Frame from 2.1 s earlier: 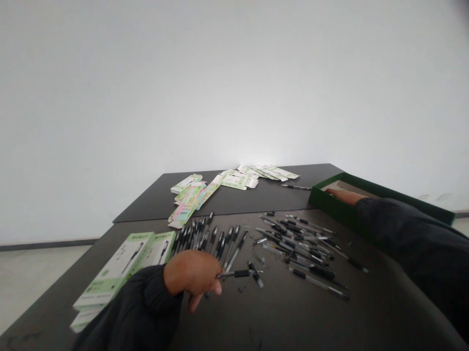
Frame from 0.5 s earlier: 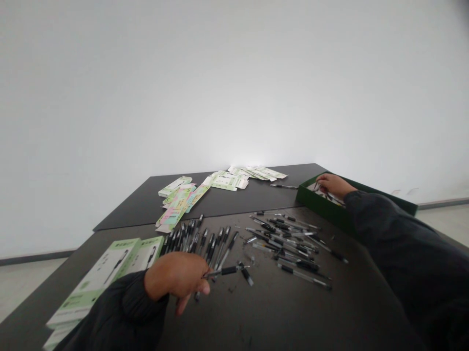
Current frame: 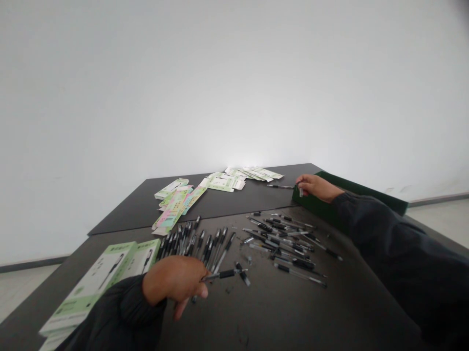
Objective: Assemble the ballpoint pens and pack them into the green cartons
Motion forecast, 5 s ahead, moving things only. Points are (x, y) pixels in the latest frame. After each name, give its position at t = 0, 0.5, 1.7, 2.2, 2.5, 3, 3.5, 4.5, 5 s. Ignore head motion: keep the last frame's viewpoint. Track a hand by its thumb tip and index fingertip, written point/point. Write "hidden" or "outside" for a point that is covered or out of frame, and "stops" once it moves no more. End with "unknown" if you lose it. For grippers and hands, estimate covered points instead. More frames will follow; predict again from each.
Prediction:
clear ballpoint pen with black grip: (214, 277) (216, 279) (217, 273) (214, 261) (213, 259) (215, 261) (217, 263) (221, 268) (220, 269)
small silver pen tip: hidden hidden (271, 215) (259, 241) (248, 250) (248, 254) (245, 257) (242, 263) (244, 264)
left hand: (203, 293)/(199, 300) (204, 294)/(200, 301) (205, 290)/(196, 303) (206, 281)/(184, 302) (206, 280)/(192, 295) (208, 284)/(206, 291) (209, 283)/(195, 300) (211, 289)/(211, 290) (211, 290)/(210, 291)
right hand: (299, 187)/(297, 186) (276, 226)/(274, 226) (275, 217)/(269, 217) (261, 239)/(263, 240) (253, 250)/(253, 248) (249, 255)/(250, 251) (247, 257)/(247, 256) (245, 265)/(245, 269) (251, 271)/(245, 259)

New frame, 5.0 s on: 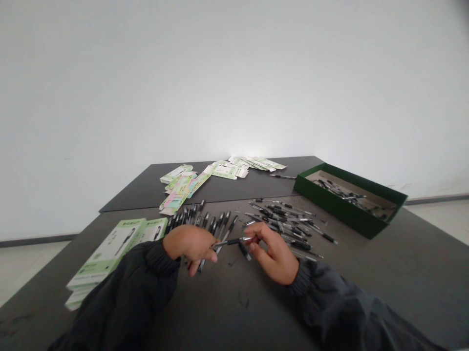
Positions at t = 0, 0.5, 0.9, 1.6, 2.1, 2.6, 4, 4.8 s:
clear pen cap with black clip: hidden hidden hidden hidden hidden hidden (259, 235) (250, 241)
right hand: (252, 245)/(247, 235) (251, 248)/(246, 234) (249, 249)/(246, 245) (245, 246)/(245, 246) (286, 205)/(286, 208) (281, 223)/(284, 224) (259, 240)/(253, 239) (249, 246)/(246, 246)

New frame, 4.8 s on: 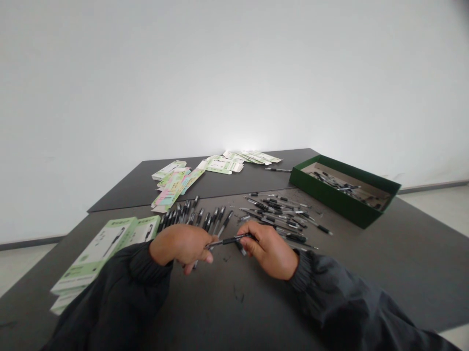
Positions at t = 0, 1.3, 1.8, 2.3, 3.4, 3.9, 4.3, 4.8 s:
clear ballpoint pen with black grip: (221, 243) (211, 230) (218, 223) (218, 232) (214, 223) stops
clear pen cap with black clip: (245, 236) (238, 211) (225, 206) (224, 212) (215, 208) stops
left hand: (210, 260)/(214, 257) (210, 250)/(217, 234) (180, 268)/(186, 216) (161, 291)/(179, 231) (191, 306)/(202, 253) unknown
right hand: (243, 241)/(240, 242) (201, 242)/(198, 237) (219, 221)/(224, 219) (219, 221)/(225, 217) (219, 217)/(221, 214) (257, 195)/(254, 196) (272, 199)/(270, 199) (284, 195)/(281, 196)

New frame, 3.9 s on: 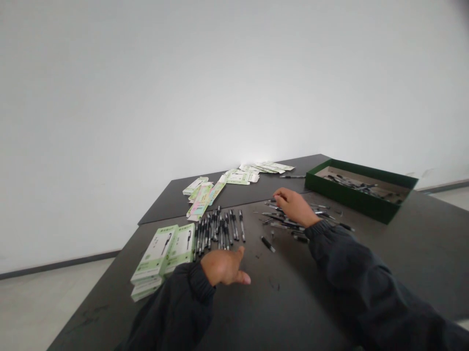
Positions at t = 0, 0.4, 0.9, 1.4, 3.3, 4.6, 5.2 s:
clear pen barrel with black grip: hidden hidden hidden hidden (277, 194) (238, 222) (239, 224)
right hand: (277, 198)/(275, 199) (292, 200)/(289, 201) (302, 196)/(300, 198) (285, 213)/(287, 213) (285, 201)/(277, 191) (280, 204)/(280, 204) (278, 213)/(278, 215)

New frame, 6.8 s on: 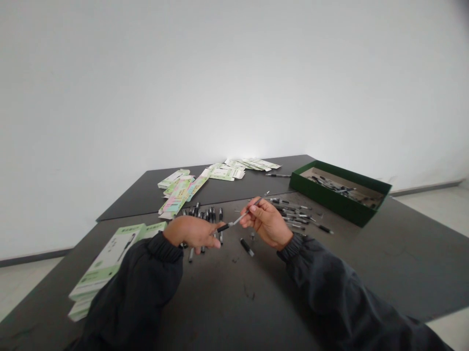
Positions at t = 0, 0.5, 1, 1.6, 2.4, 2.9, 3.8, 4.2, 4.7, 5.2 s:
clear pen barrel with black grip: (215, 231) (215, 233) (214, 231) (213, 231) (213, 233) (213, 233) (207, 228) stops
thin pen ink refill: (252, 208) (252, 208) (251, 213) (242, 217) (233, 224) (227, 227) (212, 225) stops
left hand: (220, 246)/(226, 229) (219, 248)/(225, 232) (219, 247)/(221, 242) (217, 247)/(213, 253) (218, 249)/(222, 241) (218, 249)/(221, 242) (214, 243)/(208, 249) (211, 238)/(209, 241) (211, 238)/(206, 242) (212, 240)/(202, 246)
right hand: (252, 207)/(252, 208) (252, 207)/(253, 209) (251, 214)/(251, 213) (243, 225)/(238, 214) (240, 223)/(240, 222) (243, 218)/(243, 221) (239, 229)/(232, 228) (239, 232)/(231, 232) (318, 186)/(315, 187) (321, 212)/(326, 217)

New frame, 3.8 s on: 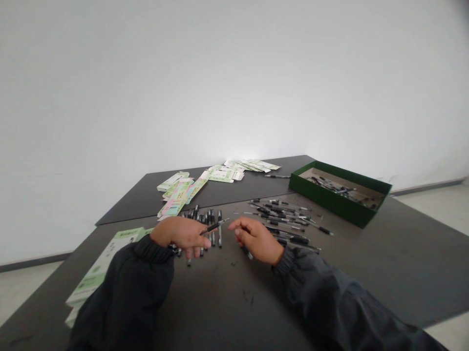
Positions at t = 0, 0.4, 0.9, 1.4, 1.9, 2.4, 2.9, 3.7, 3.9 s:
right hand: (237, 232)/(230, 231) (237, 235)/(229, 235) (317, 187)/(314, 188) (321, 213)/(326, 218) (320, 213)/(323, 217) (317, 213)/(325, 219) (298, 207)/(302, 209) (292, 220)/(291, 221) (289, 219)/(290, 218)

